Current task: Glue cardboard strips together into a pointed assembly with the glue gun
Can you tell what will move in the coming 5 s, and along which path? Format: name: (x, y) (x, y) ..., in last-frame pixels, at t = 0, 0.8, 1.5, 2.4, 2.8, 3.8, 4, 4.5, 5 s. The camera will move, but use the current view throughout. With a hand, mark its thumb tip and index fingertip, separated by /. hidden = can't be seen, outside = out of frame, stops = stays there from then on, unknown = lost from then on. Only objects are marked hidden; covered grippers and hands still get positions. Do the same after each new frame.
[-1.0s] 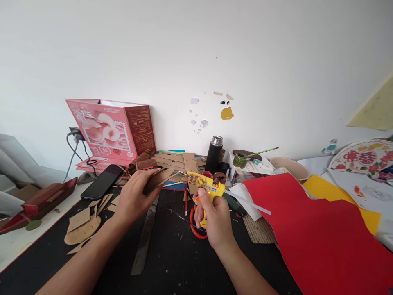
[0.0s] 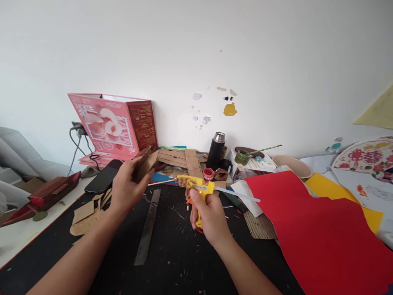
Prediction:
yellow hot glue gun: (196, 186) (156, 220) (162, 217) stops
pointed cardboard assembly: (144, 165) (145, 167) (157, 174) (169, 182) (170, 183) (172, 188) (173, 188) (171, 187) (169, 179)
left hand: (150, 169)/(146, 159) (150, 169)/(148, 157) (159, 177)/(162, 165) (173, 190)/(173, 172) (173, 192)/(174, 174) (176, 198)/(177, 180) (176, 199)/(177, 180) (175, 196)/(175, 177) (165, 184)/(173, 169)
right hand: (190, 187)/(188, 206) (145, 226)/(155, 235) (183, 194)/(184, 205) (197, 183)/(199, 189) (201, 181)/(200, 194) (195, 186)/(194, 186) (196, 185)/(195, 186) (201, 180)/(200, 187) (197, 182)/(192, 192)

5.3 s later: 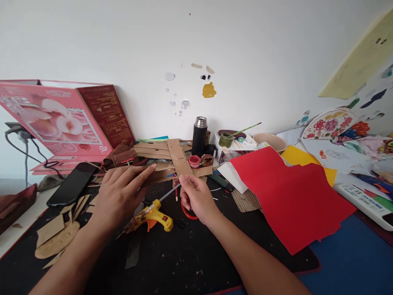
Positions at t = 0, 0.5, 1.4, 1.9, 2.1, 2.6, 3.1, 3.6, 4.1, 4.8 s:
pointed cardboard assembly: (151, 175) (153, 177) (152, 176) (145, 170) (118, 162) (111, 171) (153, 196) (164, 191) (154, 191) (158, 200)
left hand: (146, 181)/(157, 165) (148, 182)/(160, 169) (146, 181)/(159, 168) (142, 177)/(145, 159) (129, 167)/(115, 150) (93, 159)/(120, 152) (145, 195)/(167, 192) (152, 190)/(164, 170) (153, 183)/(159, 175) (132, 193)/(161, 176)
right hand: (179, 173)/(178, 186) (177, 174)/(179, 188) (177, 177)/(178, 189) (181, 174)/(188, 190) (180, 174)/(190, 193) (167, 186)/(171, 196) (164, 196)/(164, 208) (164, 193)/(173, 206) (166, 191)/(169, 201) (161, 198)/(168, 211)

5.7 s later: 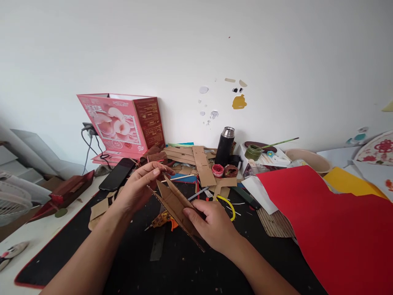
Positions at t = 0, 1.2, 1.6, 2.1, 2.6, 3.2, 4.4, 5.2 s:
left hand: (162, 169)/(164, 171) (159, 164)/(159, 167) (149, 154)/(144, 173) (165, 165)/(165, 162) (154, 158)/(165, 169) (157, 159)/(168, 169) (158, 158)/(168, 170) (154, 155)/(164, 163)
right hand: (186, 208)/(202, 221) (185, 208)/(201, 220) (186, 208)/(202, 220) (185, 208)/(199, 221) (184, 208)/(198, 221) (186, 208)/(201, 220) (184, 206)/(191, 221) (180, 210)/(186, 226)

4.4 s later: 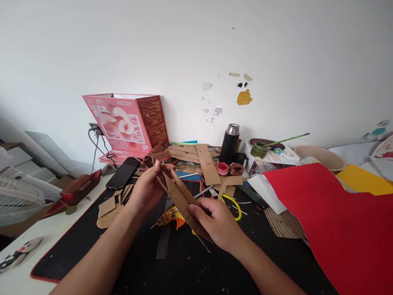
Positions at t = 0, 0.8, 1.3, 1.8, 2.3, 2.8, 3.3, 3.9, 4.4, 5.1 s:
pointed cardboard assembly: (184, 204) (183, 212) (193, 214) (193, 217) (193, 216) (190, 217) (184, 214) (190, 208) (154, 183) (171, 182)
left hand: (161, 157)/(172, 169) (157, 155)/(167, 162) (165, 167)/(171, 171) (166, 170)/(172, 176) (164, 174)/(170, 176) (164, 175)/(166, 177) (159, 167)/(162, 168) (174, 203)/(199, 183) (144, 160)/(159, 153) (163, 159)/(177, 159)
right hand: (189, 205)/(196, 221) (185, 209)/(191, 225) (194, 206)/(193, 233) (193, 207)/(194, 237) (194, 206)/(193, 239) (193, 206)/(192, 240) (190, 207)/(189, 242) (190, 210)/(188, 239) (185, 211)/(177, 239) (183, 207)/(183, 221)

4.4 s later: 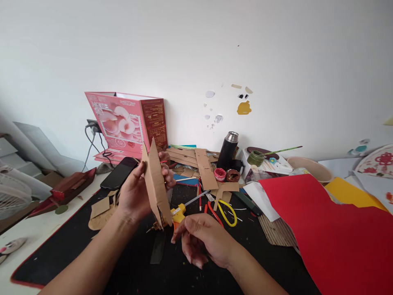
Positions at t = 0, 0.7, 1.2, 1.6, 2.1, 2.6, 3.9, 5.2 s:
pointed cardboard assembly: (157, 184) (171, 185) (170, 186) (169, 175) (186, 188) (187, 194) (197, 198) (185, 192)
left hand: (149, 162)/(162, 156) (165, 161)/(178, 162) (166, 163)/(177, 164) (176, 179)/(176, 172) (194, 200)/(194, 181) (194, 203)/(195, 191) (196, 209)/(198, 197) (192, 198)/(191, 190)
right hand: (185, 214)/(175, 243) (184, 210)/(181, 224) (180, 212)/(179, 226) (193, 198)/(188, 211) (207, 190)/(199, 201) (215, 186)/(207, 196) (219, 186)/(213, 194) (211, 190)/(210, 195)

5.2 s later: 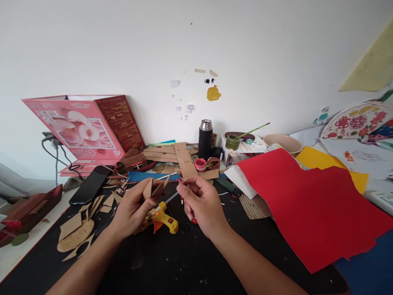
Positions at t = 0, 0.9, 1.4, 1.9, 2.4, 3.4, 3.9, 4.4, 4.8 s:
right hand: (177, 183)/(182, 188) (175, 185)/(181, 202) (170, 190)/(177, 200) (165, 196)/(174, 200) (157, 207)/(167, 211) (173, 187)/(176, 194) (170, 192)/(174, 196) (169, 197)/(173, 198) (167, 199)/(171, 200)

